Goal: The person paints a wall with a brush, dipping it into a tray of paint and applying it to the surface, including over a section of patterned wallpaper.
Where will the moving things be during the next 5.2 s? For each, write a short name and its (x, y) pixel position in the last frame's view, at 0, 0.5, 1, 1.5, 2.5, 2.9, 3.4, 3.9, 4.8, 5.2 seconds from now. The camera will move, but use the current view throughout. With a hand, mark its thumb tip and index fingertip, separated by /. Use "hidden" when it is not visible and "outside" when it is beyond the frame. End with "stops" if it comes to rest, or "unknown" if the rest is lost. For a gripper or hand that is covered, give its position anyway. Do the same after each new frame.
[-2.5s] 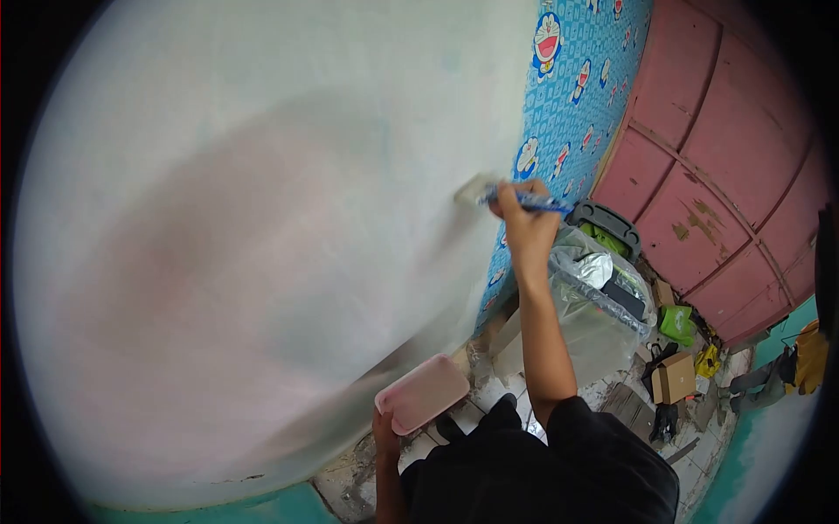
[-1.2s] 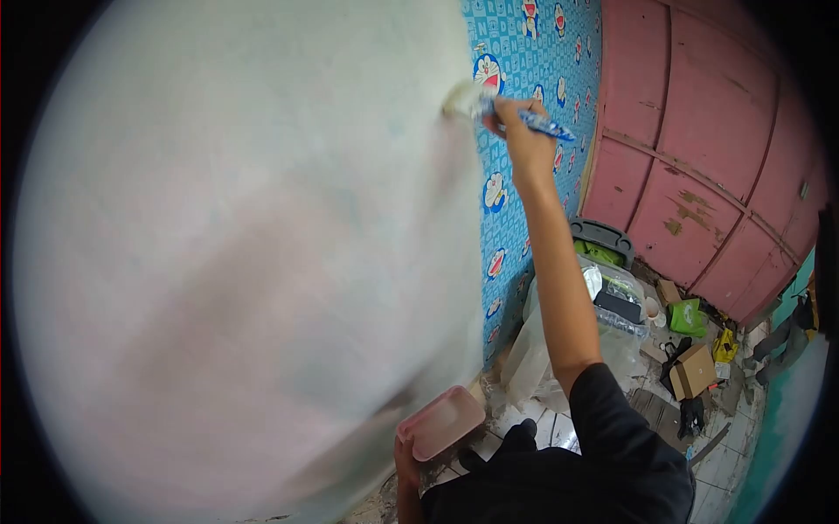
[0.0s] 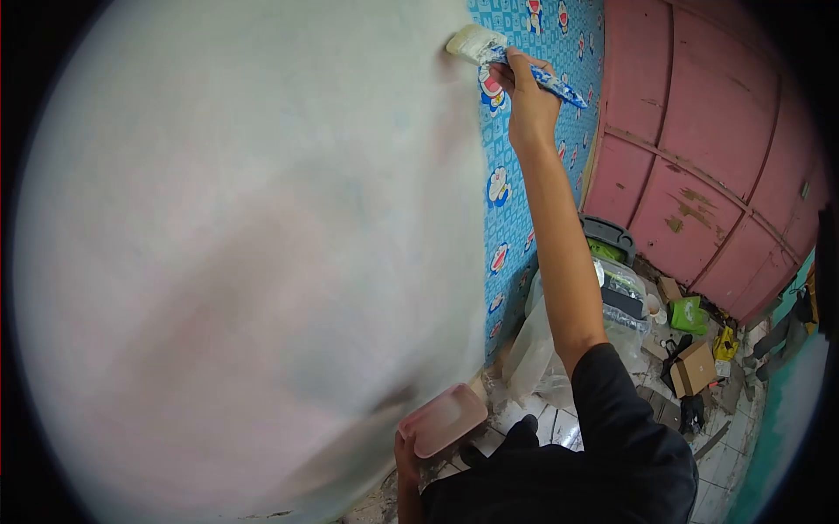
blue-handled paintbrush: (509, 60) (509, 274) (479, 163) (490, 327) (480, 340) (465, 381) (460, 393) (461, 394) (478, 379) (495, 373)
pink plastic paint tray: (443, 421) (434, 421) (442, 420) (431, 429) (438, 429) (448, 420) (455, 414) (464, 416) (471, 406) (460, 407)
left hand: (412, 432)/(413, 422) (405, 433)/(405, 423) (412, 433)/(412, 424) (401, 442)/(402, 435) (408, 443)/(409, 433) (416, 431)/(416, 421) (428, 418)/(429, 407) (437, 418)/(439, 408) (442, 408)/(444, 398) (432, 418)/(437, 409)
right hand: (515, 53)/(513, 59) (508, 264)/(511, 267) (489, 162)/(486, 166) (487, 317)/(491, 318) (476, 335)/(478, 337) (457, 382)/(460, 379) (454, 398)/(458, 392) (461, 400)/(460, 394) (476, 386)/(480, 378) (498, 367)/(496, 369)

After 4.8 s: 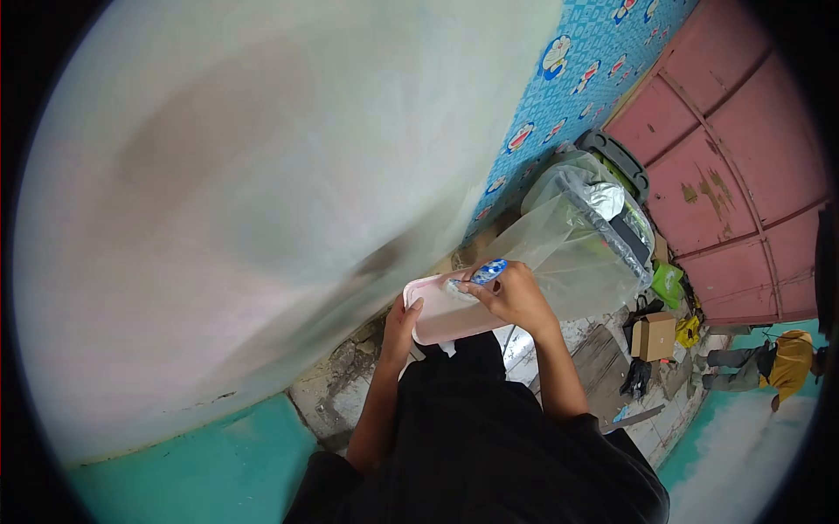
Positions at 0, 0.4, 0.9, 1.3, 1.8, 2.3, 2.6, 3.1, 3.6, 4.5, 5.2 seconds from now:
blue-handled paintbrush: (475, 279) (496, 275) (505, 226) (479, 226) (470, 251) (498, 197) (522, 175) (483, 234) (520, 171) (469, 250) (472, 225)
pink plastic paint tray: (454, 307) (438, 301) (431, 299) (435, 318) (435, 323) (434, 317) (436, 311) (433, 317) (441, 310) (428, 330) (424, 339)
left hand: (418, 301)/(422, 288) (403, 308)/(409, 297) (400, 313)/(403, 303) (409, 326)/(411, 321) (414, 324)/(408, 321) (412, 327)/(407, 319) (413, 321)/(408, 313) (409, 322)/(408, 319) (415, 317)/(414, 312) (407, 335)/(405, 330) (402, 347)/(401, 340)
right hand: (470, 288)/(477, 278) (502, 270)/(498, 270) (509, 226)/(507, 223) (480, 224)/(478, 222) (471, 247)/(471, 248) (499, 193)/(499, 198) (527, 177)/(526, 178) (484, 230)/(485, 232) (525, 172)/(525, 175) (470, 247)/(470, 247) (477, 227)/(476, 225)

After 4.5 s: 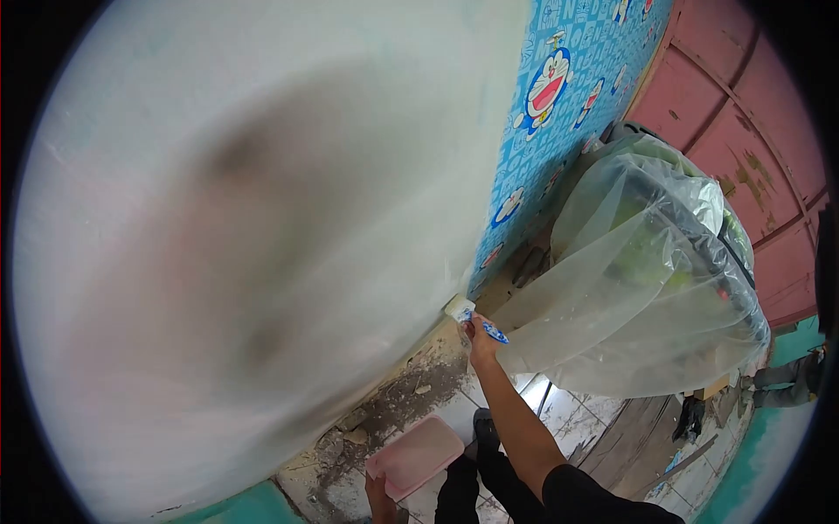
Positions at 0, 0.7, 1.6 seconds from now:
blue-handled paintbrush: (475, 318) (473, 290) (506, 267)
pink plastic paint tray: (416, 457) (407, 477) (396, 484)
left hand: (381, 470)/(380, 456) (370, 496)/(371, 478) (359, 492)/(362, 481)
right hand: (476, 313)/(475, 314) (481, 292)/(480, 289) (519, 277)/(520, 274)

